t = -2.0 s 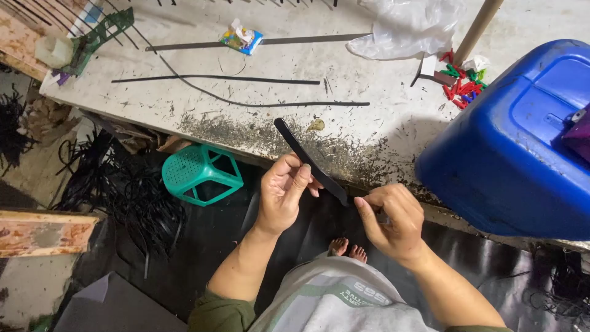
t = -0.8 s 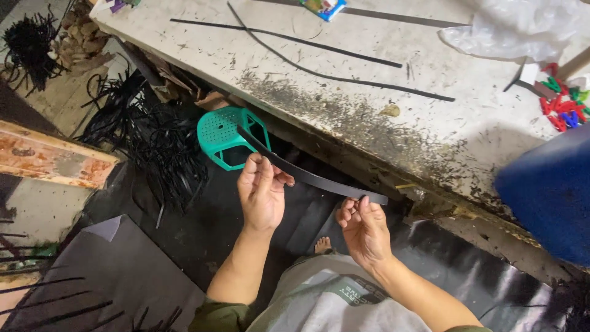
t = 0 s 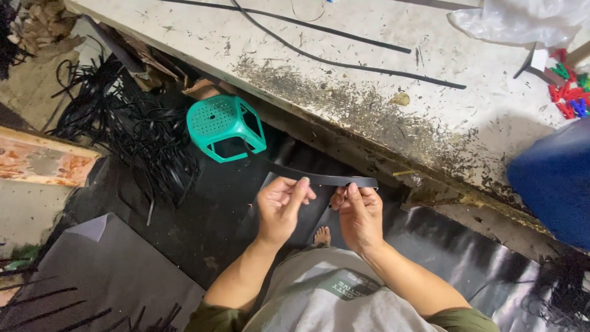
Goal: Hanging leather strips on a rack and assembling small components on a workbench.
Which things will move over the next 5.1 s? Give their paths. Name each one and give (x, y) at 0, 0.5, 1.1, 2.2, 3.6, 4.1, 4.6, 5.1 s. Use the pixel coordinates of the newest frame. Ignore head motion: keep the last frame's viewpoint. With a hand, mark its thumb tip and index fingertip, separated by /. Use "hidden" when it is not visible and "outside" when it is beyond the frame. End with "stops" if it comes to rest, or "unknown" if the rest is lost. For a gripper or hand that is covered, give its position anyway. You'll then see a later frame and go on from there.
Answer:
black leather strip: (309, 177) (323, 183) (329, 176) (304, 182) (321, 188) (322, 181) (333, 182) (330, 173)
left hand: (306, 181)/(309, 189) (293, 186)/(300, 191) (304, 178)/(306, 183) (304, 187)/(305, 183) (310, 198)/(312, 197) (294, 189)/(296, 192) (318, 189)/(321, 191) (283, 186)/(286, 188)
right hand: (352, 185)/(347, 190) (355, 186)/(351, 190) (383, 181)/(376, 186) (367, 189)/(365, 189) (356, 190)/(355, 191) (379, 175)/(377, 178) (342, 187)/(343, 187) (391, 166)/(389, 169)

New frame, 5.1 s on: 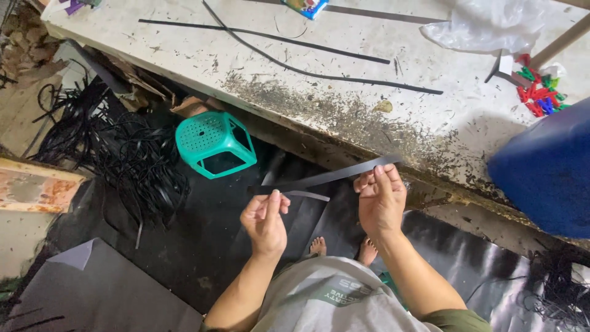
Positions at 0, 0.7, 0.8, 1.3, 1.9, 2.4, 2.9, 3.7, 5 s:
black leather strip: (323, 178) (309, 172) (314, 171) (339, 155) (309, 157) (254, 150) (258, 127) (222, 127) outside
left hand: (277, 193)/(281, 195) (291, 183)/(293, 186) (282, 185)/(285, 188) (264, 188)/(268, 187) (255, 185)/(263, 187) (265, 158)/(246, 162) (253, 140)/(253, 157) (152, 159)/(158, 165) outside
right hand: (380, 168)/(378, 170) (324, 173)/(326, 174) (341, 165)/(343, 166) (367, 150)/(368, 153) (335, 150)/(336, 154) (258, 172)/(279, 173) (278, 159)/(291, 161) (246, 147)/(257, 148) unknown

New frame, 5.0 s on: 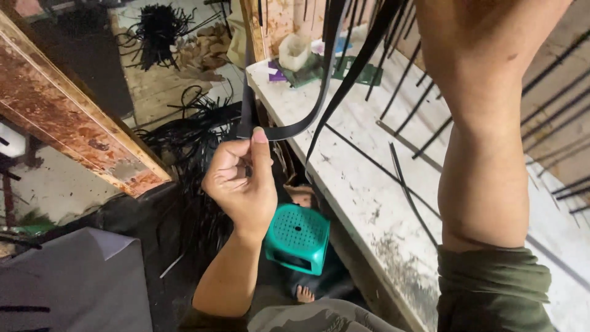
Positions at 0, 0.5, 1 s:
black leather strip: (330, 46) outside outside
left hand: (260, 137)/(260, 157) (272, 51)/(274, 69) outside

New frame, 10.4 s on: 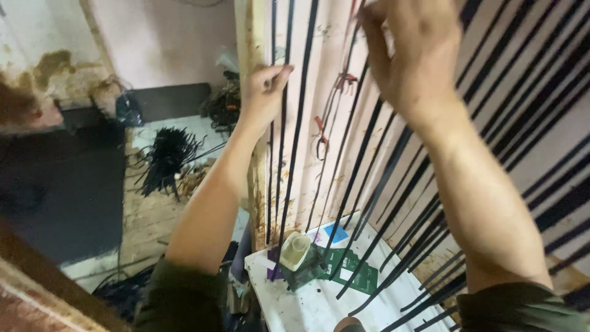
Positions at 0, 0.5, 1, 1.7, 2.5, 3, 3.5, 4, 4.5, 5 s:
black leather strip: (300, 115) (316, 127) (316, 127) hidden hidden hidden hidden hidden hidden hidden
left hand: (289, 71)/(294, 65) (319, 241)/(316, 251) outside outside outside outside outside outside outside unknown
right hand: (375, 6)/(379, 22) (430, 182)/(445, 188) (434, 331)/outside outside outside outside outside outside outside unknown

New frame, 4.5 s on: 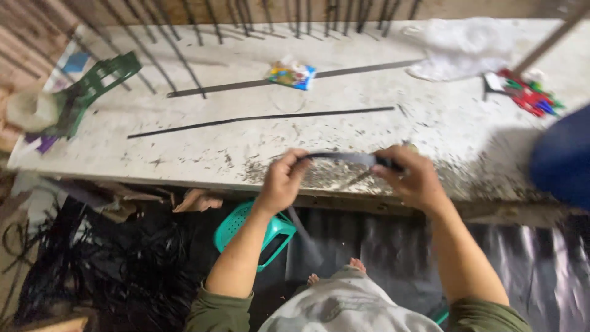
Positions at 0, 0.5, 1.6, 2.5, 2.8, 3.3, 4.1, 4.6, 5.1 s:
long black leather strip: (336, 157) (499, 84) outside outside outside outside outside outside outside
left hand: (309, 162)/(315, 158) (525, 84)/(522, 106) outside outside outside outside outside outside outside
right hand: (372, 169)/(372, 156) (507, 200)/(489, 190) outside outside outside outside outside outside outside

